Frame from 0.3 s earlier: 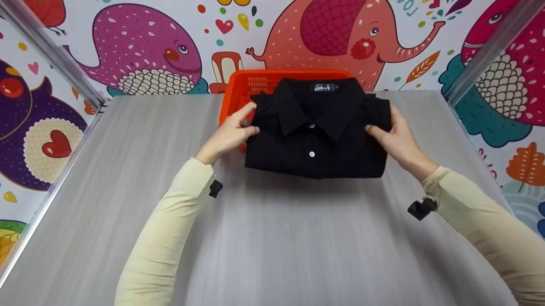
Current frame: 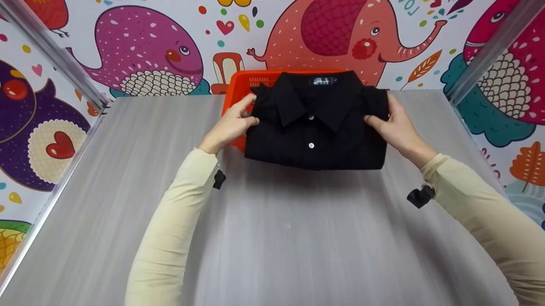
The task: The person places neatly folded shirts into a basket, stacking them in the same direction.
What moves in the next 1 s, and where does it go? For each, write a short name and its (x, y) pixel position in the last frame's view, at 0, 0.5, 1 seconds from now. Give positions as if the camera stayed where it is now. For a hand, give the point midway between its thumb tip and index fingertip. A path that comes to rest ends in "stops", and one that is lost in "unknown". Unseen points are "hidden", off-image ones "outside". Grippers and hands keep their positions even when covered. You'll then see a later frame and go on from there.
folded black collared shirt: (317, 124) (312, 109) hidden
left hand: (260, 111) (256, 96) unknown
right hand: (368, 110) (363, 93) unknown

